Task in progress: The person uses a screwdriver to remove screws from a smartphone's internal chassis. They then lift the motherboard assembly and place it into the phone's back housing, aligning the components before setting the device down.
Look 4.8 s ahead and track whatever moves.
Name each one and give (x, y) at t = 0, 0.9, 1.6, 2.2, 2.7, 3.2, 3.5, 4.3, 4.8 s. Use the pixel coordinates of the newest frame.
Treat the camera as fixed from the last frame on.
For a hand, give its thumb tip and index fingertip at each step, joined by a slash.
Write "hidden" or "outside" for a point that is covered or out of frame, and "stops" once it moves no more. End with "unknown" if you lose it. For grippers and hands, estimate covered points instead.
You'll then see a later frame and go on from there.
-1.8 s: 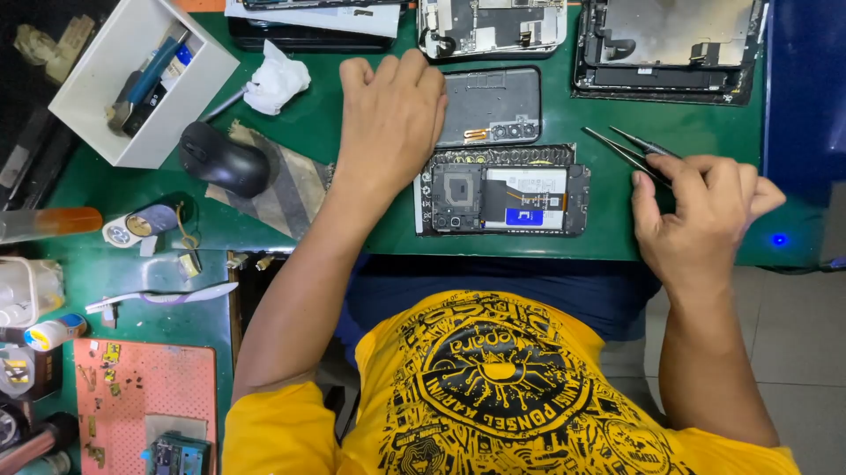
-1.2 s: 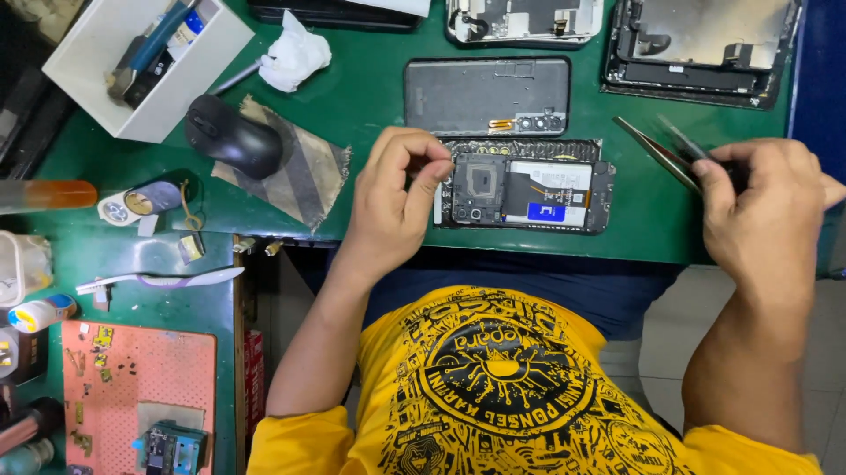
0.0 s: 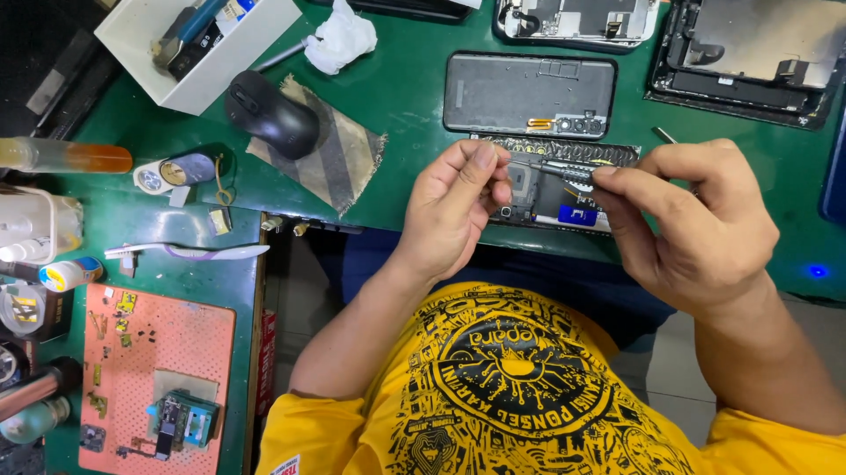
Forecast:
precision screwdriver with red cap: (579, 172) (543, 150) (493, 144) hidden hidden hidden hidden (699, 158) (682, 159)
opened smartphone chassis with battery: (555, 195) (550, 190) (536, 194) (515, 204) (510, 205) (511, 203) (515, 202) (558, 193) (558, 193)
left hand: (487, 155)/(502, 159) (489, 167)/(477, 143) (486, 164)/(483, 138) (486, 164)/(467, 170) (487, 163)/(480, 153) (487, 162)/(482, 150) (488, 164)/(479, 155) (510, 64)/(504, 59) (510, 56)/(500, 58)
right hand: (604, 182)/(606, 171) (571, 154)/(566, 144) (532, 146)/(537, 150) (513, 151)/(498, 140) (521, 138)/(530, 140) (524, 141)/(532, 146) (512, 141)/(512, 138) (701, 167)/(717, 153) (686, 169)/(698, 154)

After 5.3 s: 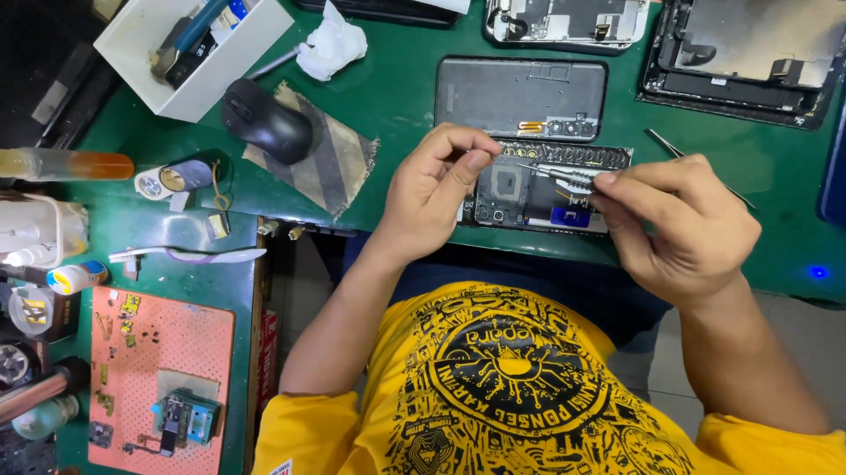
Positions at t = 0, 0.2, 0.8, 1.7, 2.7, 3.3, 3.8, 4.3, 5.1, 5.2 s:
precision screwdriver with red cap: (576, 174) (558, 174) (562, 168) (554, 153) (517, 152) (554, 160) (558, 160) (555, 161) (531, 150) (525, 149)
left hand: (479, 153)/(492, 153) (482, 155)/(500, 158) (489, 155)/(502, 161) (508, 178)/(512, 157) (496, 183)/(509, 156) (523, 180)/(513, 165) (520, 167)/(511, 174) (522, 164)/(513, 174) (505, 183)/(518, 171) (503, 182)/(519, 169)
right hand: (596, 191)/(604, 188) (575, 190)/(581, 180) (595, 182)/(582, 182) (599, 152)/(586, 147) (559, 148)/(571, 167) (583, 158)/(585, 147) (581, 168)/(586, 150) (577, 170)/(580, 152) (567, 147)/(582, 161) (570, 142)/(589, 170)

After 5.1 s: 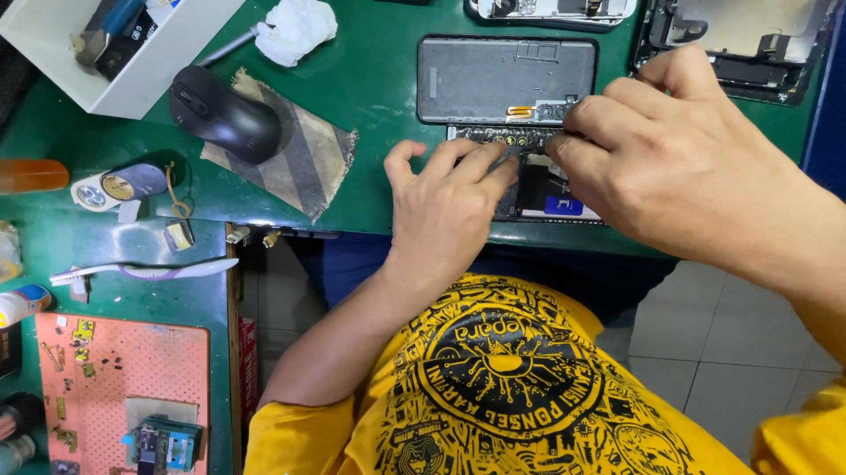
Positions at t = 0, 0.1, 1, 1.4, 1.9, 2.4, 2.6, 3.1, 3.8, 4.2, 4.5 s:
precision screwdriver with red cap: (539, 148) (534, 148) hidden hidden hidden (726, 122) (727, 136) (744, 145) stops
opened smartphone chassis with battery: (535, 186) (533, 186) (527, 191) (530, 186) (535, 186) (557, 185) (557, 185) (554, 188) (565, 183) (556, 184) (573, 188)
left hand: (500, 178)/(514, 165) (498, 178)/(514, 163) (500, 177)/(517, 158) (498, 182)/(515, 163) (501, 181)/(517, 165) (496, 215)/(495, 153) (478, 233)/(489, 145) (496, 227)/(492, 153) (515, 197)/(509, 188) (516, 200)/(512, 195) (531, 218)/(526, 211)
right hand: (571, 140)/(587, 154) (574, 134)/(595, 165) (557, 156)/(557, 152) (575, 138)/(577, 146) (587, 132)/(583, 136) (734, 136)/(748, 111) (738, 149)/(751, 134) (552, 227)/(573, 147) (576, 205)/(594, 165) (561, 198)/(561, 193) (577, 207)/(574, 206)

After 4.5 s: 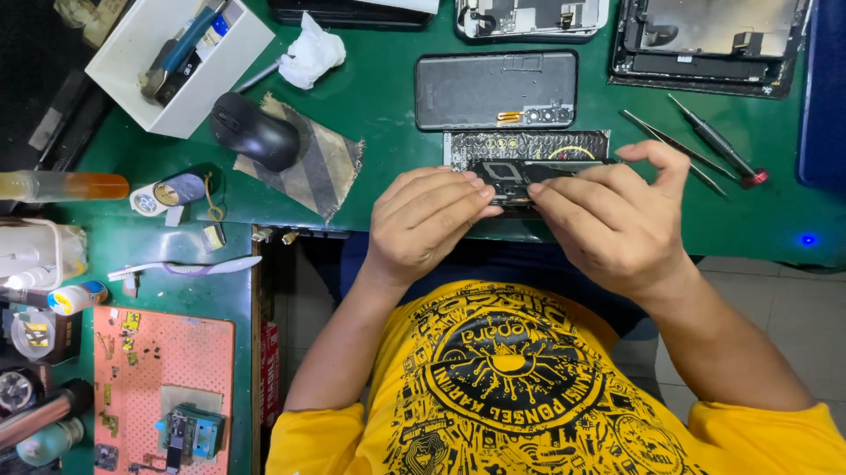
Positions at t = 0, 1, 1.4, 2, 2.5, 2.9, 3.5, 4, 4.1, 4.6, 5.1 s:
precision screwdriver with red cap: (718, 142) (718, 142) (718, 142) (718, 142) (718, 142) (718, 142) (706, 141) (578, 200) (548, 207) (523, 195) (513, 195)
opened smartphone chassis with battery: (535, 178) (567, 217) (547, 203) (539, 175) (535, 172) (535, 172) (535, 172) (535, 172) (535, 172) (535, 172) (526, 171)
metal tweezers: (682, 150) (682, 150) (682, 150) (682, 150) (682, 150) (676, 135) (641, 142) stops
left hand: (499, 206)/(490, 197) (478, 265)/(486, 264) (489, 248)/(467, 170) (529, 101)/(529, 94) (529, 82)/(519, 97) (493, 119)/(488, 111) (411, 167)/(412, 151) (456, 189)/(426, 131) (459, 187)/(431, 131) (455, 189)/(432, 137) (491, 224)/(453, 139)
right hand: (537, 193)/(536, 193) (622, 220)/(586, 222) (563, 224)/(557, 218) (552, 214)/(555, 191) (677, 150)/(687, 140) (690, 150)/(696, 152) (720, 159)/(727, 134) (608, 208)/(611, 199) (584, 216)/(575, 209) (566, 196)/(547, 196) (530, 189)/(532, 183)

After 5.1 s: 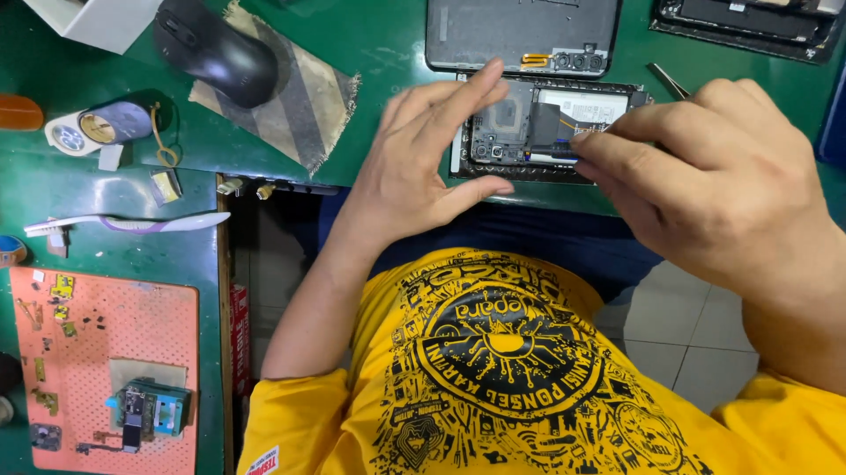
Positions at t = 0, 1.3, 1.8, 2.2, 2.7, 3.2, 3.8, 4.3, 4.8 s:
precision screwdriver with red cap: (562, 153) hidden hidden hidden hidden (623, 113) (590, 238) (714, 179) (708, 161)
opened smartphone chassis with battery: (553, 125) (493, 105) (491, 103) (462, 127) (492, 104) (542, 136) (536, 164) (563, 153) (620, 118)
left hand: (515, 187)/(491, 74) (483, 158)/(467, 62) (478, 160)/(464, 61) (479, 160)/(467, 64) (474, 155)/(464, 60) (506, 174)/(480, 71) (562, 199)/(495, 163) (540, 196)/(516, 149) (564, 15)/outside
right hand: (580, 147)/(585, 139) (498, 157)/(471, 128) (505, 158)/(513, 162) (488, 160)/(446, 97) (511, 154)/(518, 168) (621, 132)/(661, 132) (588, 248)/(592, 242) (708, 200)/(678, 192) (715, 182)/(688, 169)

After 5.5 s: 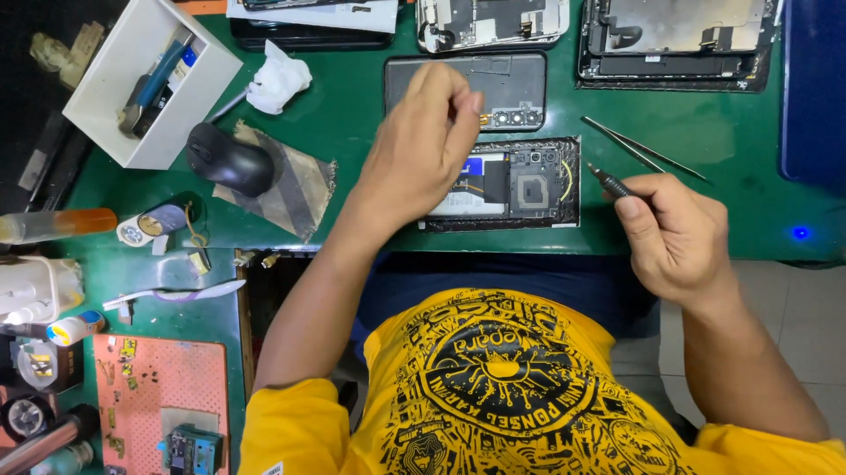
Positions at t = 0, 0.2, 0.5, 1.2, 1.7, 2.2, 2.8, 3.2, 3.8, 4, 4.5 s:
precision screwdriver with red cap: (613, 186) (596, 170) (576, 153) (559, 158) (562, 154) (542, 146) (523, 147) hidden hidden hidden hidden
opened smartphone chassis with battery: (486, 183) (486, 183) (486, 183) (486, 183) (486, 183) (475, 186) (467, 184) stops
left hand: (474, 98)/(458, 116) (489, 139)/(497, 142) (487, 135)/(502, 149) (488, 140)/(497, 158) (487, 144)/(493, 153) (495, 198)/(479, 141) (488, 222)/(462, 159) (487, 225)/(464, 159) stops
right hand: (627, 203)/(619, 195) (610, 184)/(614, 156) (611, 158)/(607, 144) (597, 166)/(584, 152) (594, 164)/(584, 134) (582, 150)/(568, 143) (546, 156)/(540, 141) (528, 154)/(520, 147) (540, 136)/(544, 140) (529, 142)/(526, 133) (538, 136)/(539, 134)

